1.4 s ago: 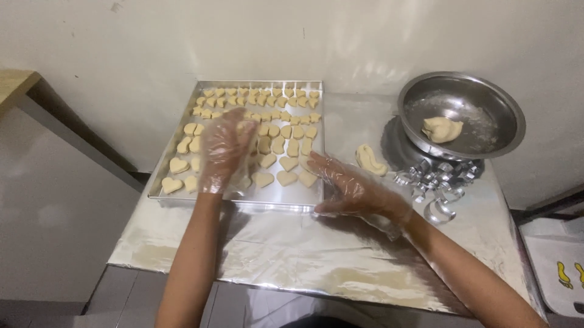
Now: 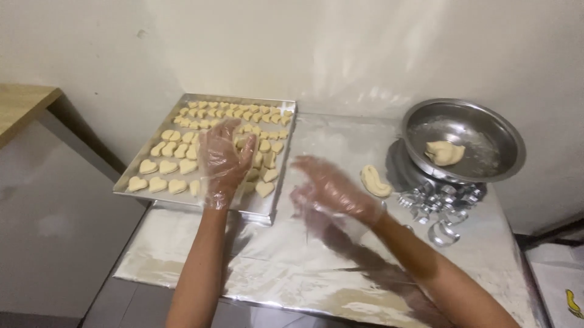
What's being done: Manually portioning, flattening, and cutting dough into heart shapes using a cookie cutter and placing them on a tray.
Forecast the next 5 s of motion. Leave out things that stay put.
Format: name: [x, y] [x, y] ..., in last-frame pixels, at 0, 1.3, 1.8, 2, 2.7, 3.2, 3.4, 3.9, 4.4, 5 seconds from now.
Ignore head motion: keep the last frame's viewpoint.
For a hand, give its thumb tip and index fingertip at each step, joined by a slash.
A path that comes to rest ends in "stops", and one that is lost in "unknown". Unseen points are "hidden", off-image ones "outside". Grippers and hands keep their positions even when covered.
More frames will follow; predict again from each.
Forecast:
metal baking tray of cookies: [212, 151] [188, 149] stops
steel mixing bowl: [464, 140] [464, 140] [449, 113] [422, 115] [356, 128] [356, 127] [362, 128] [360, 146] [346, 165] [338, 177]
large dough lump: [445, 153] hidden hidden [406, 126] [333, 139] [332, 140] [335, 141] [335, 155] [325, 171] [321, 180]
small dough scrap: [375, 181] hidden hidden hidden [307, 142] [305, 142] [306, 142] [305, 149] [297, 159] [297, 164]
heart-shaped cookie cutter: hidden [355, 193] [355, 193] [355, 193] [352, 190] [350, 187] [349, 186] [442, 158] [446, 169] [452, 183]
bunch of metal cookie cutters: [440, 208] [440, 208] [440, 208] [440, 208] [440, 208] [440, 208] [440, 208] [440, 208] [440, 208] [434, 166]
left hand: [253, 137]/[237, 122] [312, 159]/[300, 138] [309, 155]/[297, 138] [309, 153]/[299, 138] [305, 149]/[281, 135] [313, 148]/[283, 133] [312, 148]/[292, 132] [292, 156]/[296, 147] [283, 160]/[282, 158] [281, 165]/[280, 149]
right hand: [294, 200]/[289, 166] [393, 122]/[395, 120] [381, 142]/[390, 128] [352, 145]/[356, 132] [354, 199]/[350, 196] [362, 191]/[357, 188] [354, 200]/[346, 197] [437, 171]/[434, 163] [456, 181]/[455, 181] [373, 207]/[368, 179]

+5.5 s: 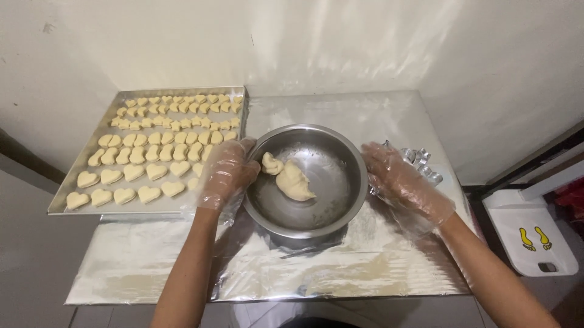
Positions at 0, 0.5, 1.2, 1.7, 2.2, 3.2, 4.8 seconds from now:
steel mixing bowl: [305, 181] [302, 183] [305, 198] [306, 196] stops
large dough lump: [294, 182] [293, 184] [296, 195] [296, 194] [295, 194] [297, 195] [317, 151]
small dough scrap: [272, 164] [271, 165] [279, 171] [278, 170] [277, 170] [284, 171] hidden
bunch of metal cookie cutters: [406, 159] [402, 156] [366, 128] [375, 123] stops
left hand: [256, 162]/[255, 144] [256, 164]/[255, 147] [262, 163]/[268, 148] [264, 162]/[266, 152] [262, 162]/[266, 151] [266, 146]/[271, 136] [289, 147]/[283, 130]
right hand: [367, 183]/[362, 151] [363, 169]/[364, 143] [373, 139]/[373, 132] [392, 165]/[405, 152] [421, 144]/[427, 142] [315, 192]/[301, 151] [309, 142]/[313, 152]

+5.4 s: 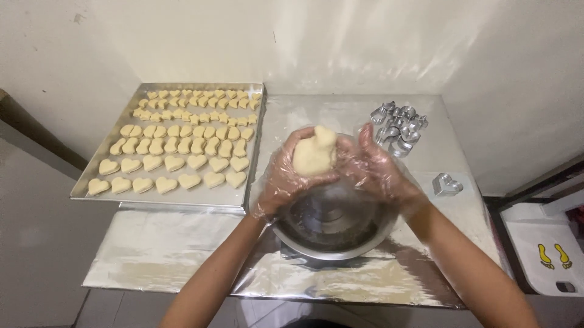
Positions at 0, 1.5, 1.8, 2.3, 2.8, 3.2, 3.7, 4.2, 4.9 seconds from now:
large dough lump: [315, 153] [329, 163] [329, 181] [346, 151] [303, 149] [295, 153] [317, 160] [319, 157] [329, 182]
left hand: [343, 184]/[319, 128] [341, 187]/[330, 141] [345, 203]/[332, 138] [338, 175]/[314, 120] [329, 165]/[307, 134] [321, 152]/[308, 140] [343, 190]/[319, 144] [338, 171]/[322, 139] [350, 206]/[343, 148]
right hand: [372, 123]/[316, 140] [329, 149]/[331, 159] [317, 157]/[319, 169] [358, 121]/[335, 135] [339, 142]/[315, 166] [360, 135]/[334, 118] [320, 152]/[319, 145] [328, 142]/[316, 151] [325, 166]/[315, 170]

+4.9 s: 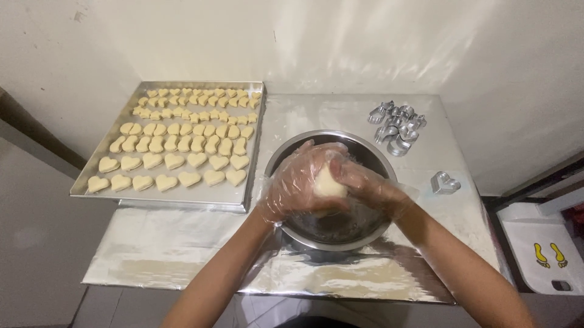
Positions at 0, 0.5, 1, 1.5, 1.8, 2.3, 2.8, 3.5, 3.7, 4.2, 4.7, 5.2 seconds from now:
large dough lump: [328, 180] [331, 168] [324, 174] [285, 143] [282, 148] [335, 169] [356, 161] [297, 167] [294, 175] [324, 158] [331, 150] [321, 160]
left hand: [350, 204]/[343, 147] [346, 209]/[338, 133] [349, 201]/[336, 154] [310, 142]/[292, 124] [304, 145]/[288, 131] [339, 162]/[327, 117] [318, 137]/[320, 126] [287, 130]/[309, 151] [295, 138]/[308, 159] [307, 139]/[315, 140] [346, 192]/[314, 121] [337, 182]/[317, 136]
right hand: [324, 164]/[315, 169] [338, 143]/[310, 161] [339, 152]/[307, 166] [380, 125]/[328, 132] [383, 118]/[340, 125] [331, 138]/[315, 149] [350, 133]/[358, 179] [334, 137]/[312, 122] [340, 161]/[328, 142] [318, 167]/[323, 140] [335, 136]/[339, 137] [339, 140]/[319, 141]

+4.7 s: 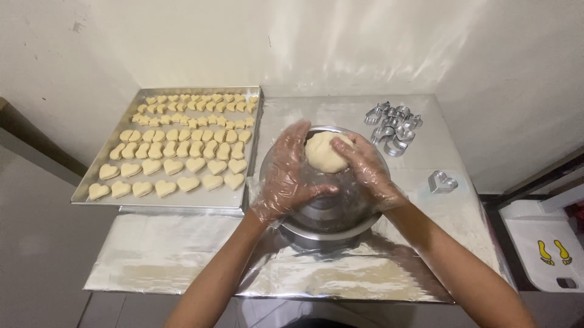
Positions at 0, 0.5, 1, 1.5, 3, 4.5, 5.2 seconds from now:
large dough lump: [328, 152] [318, 162] [315, 170] [320, 178] [322, 172] [307, 153] [282, 157]
small dough ball: hidden hidden hidden hidden hidden [346, 138] [337, 173]
left hand: [343, 193]/[309, 123] [334, 184]/[314, 138] [328, 180]/[315, 149] [321, 169]/[324, 161] [304, 170]/[306, 160] [295, 144]/[299, 139] [271, 131]/[290, 144]
right hand: [331, 138]/[335, 138] [335, 142]/[315, 143] [330, 183]/[307, 147] [324, 174]/[322, 165] [319, 177]/[321, 173] [361, 122]/[350, 109] [334, 129]/[327, 120]

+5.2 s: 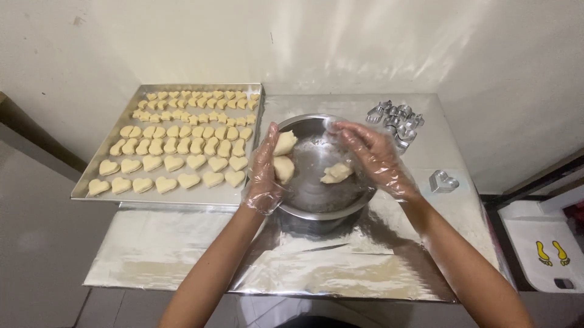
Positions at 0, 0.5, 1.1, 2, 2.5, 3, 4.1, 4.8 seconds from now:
steel mixing bowl: [317, 168] [317, 168] [317, 168] [316, 155] [313, 115] [318, 112] stops
large dough lump: [284, 157] [290, 164] [304, 170] [292, 160] [293, 122] stops
small dough ball: [337, 172] [337, 172] [346, 166] [415, 126] [402, 142] [362, 127] [343, 155] [338, 147]
left hand: [273, 130]/[292, 143] [292, 137]/[292, 130] [299, 133]/[311, 126] [336, 212]/[336, 190] [323, 157]/[323, 144] [334, 143]/[334, 135] [328, 144]/[348, 132] [323, 143]/[339, 142]
right hand: [336, 129]/[329, 119] [337, 156]/[332, 146] [338, 173]/[331, 165] [431, 88]/[417, 99] [408, 100]/[402, 131] [406, 114]/[366, 104] [361, 128]/[334, 127] [379, 132]/[339, 117]

